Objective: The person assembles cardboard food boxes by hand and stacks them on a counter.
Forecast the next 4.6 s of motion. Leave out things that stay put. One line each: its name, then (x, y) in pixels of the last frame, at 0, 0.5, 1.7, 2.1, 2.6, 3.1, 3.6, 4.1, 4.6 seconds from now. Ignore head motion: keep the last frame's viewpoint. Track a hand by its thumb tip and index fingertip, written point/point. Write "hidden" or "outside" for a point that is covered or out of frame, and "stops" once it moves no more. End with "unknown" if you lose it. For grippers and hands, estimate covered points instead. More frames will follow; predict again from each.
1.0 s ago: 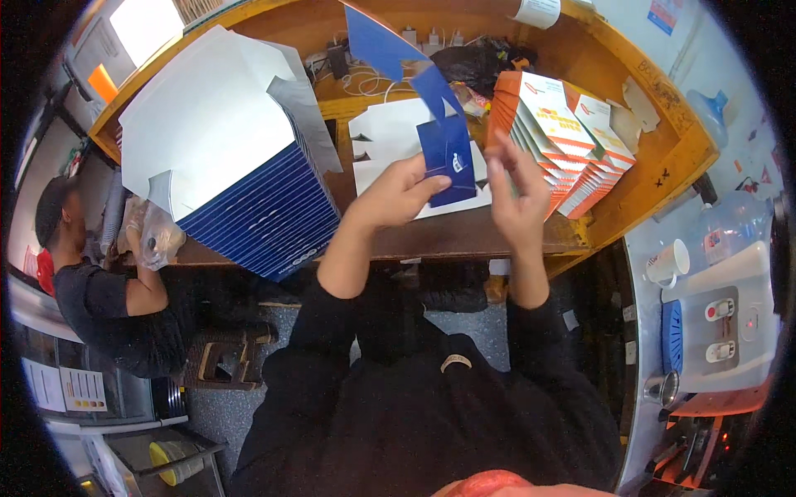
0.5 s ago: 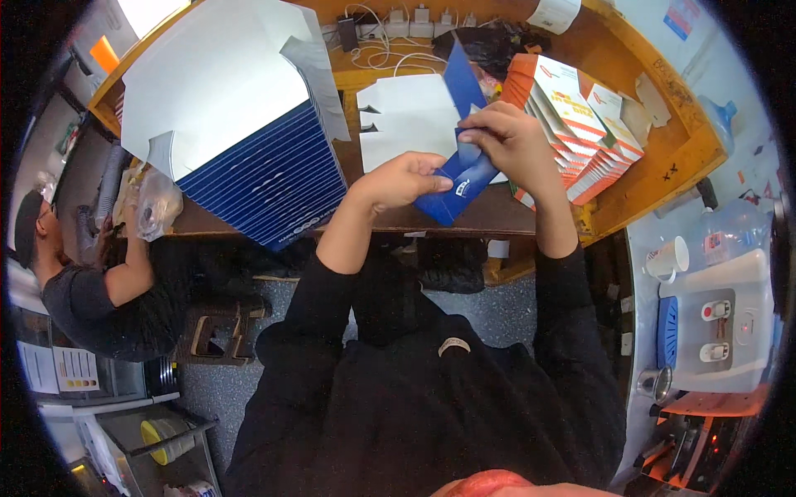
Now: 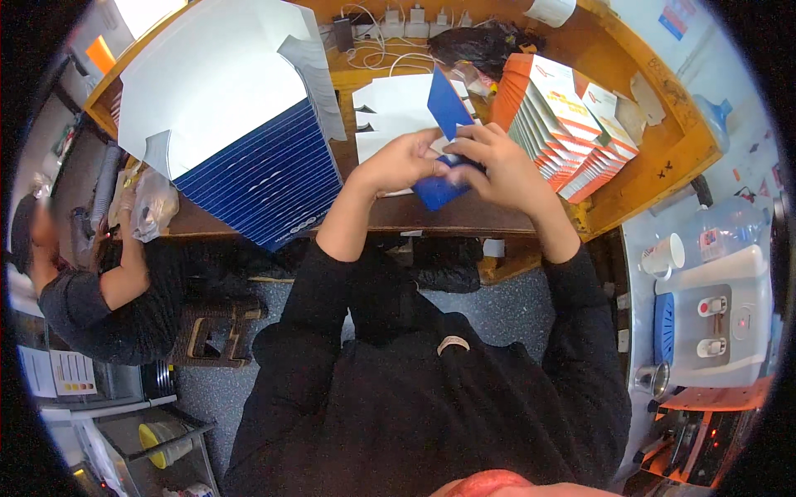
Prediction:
blue cardboard food box with white interior: (445, 139) (458, 66) (467, 111) (462, 98) (455, 95) (454, 90) (487, 53) (505, 45) (435, 41)
left hand: (446, 175)/(456, 143) (416, 108)/(324, 66) (443, 57)/(448, 53) (471, 83)/(472, 88) (441, 54)/(459, 61) (493, 108)/(496, 101) (462, 121)/(489, 105) (479, 98)/(500, 75) (412, 79)/(363, 43)
right hand: (462, 174)/(452, 153) (562, 90)/(556, 67) (536, 140)/(536, 119) (486, 129)/(503, 95) (488, 144)/(479, 114) (497, 146)/(503, 127) (519, 154)/(511, 137) (513, 111)/(518, 92) (448, 106)/(458, 93)

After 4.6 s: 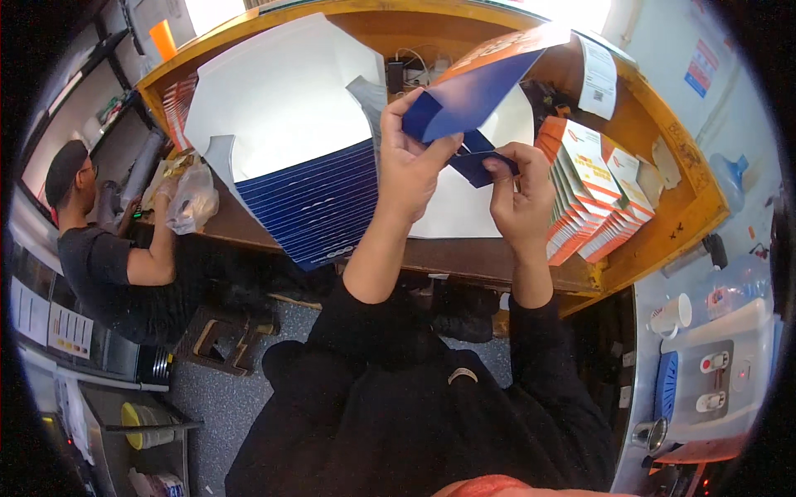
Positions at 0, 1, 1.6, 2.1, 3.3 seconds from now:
blue cardboard food box with white interior: (483, 106) (291, 87) (289, 91) (297, 95) (306, 97)
left hand: (461, 137)/(422, 98) (215, 106)/(229, 94) (222, 112)/(233, 114) (233, 108)/(246, 118) (232, 98)/(248, 104)
right hand: (487, 164)/(497, 154) (388, 18)/(388, 4) (346, 50)/(341, 65) (342, 57)/(352, 70) (342, 68)/(351, 77)

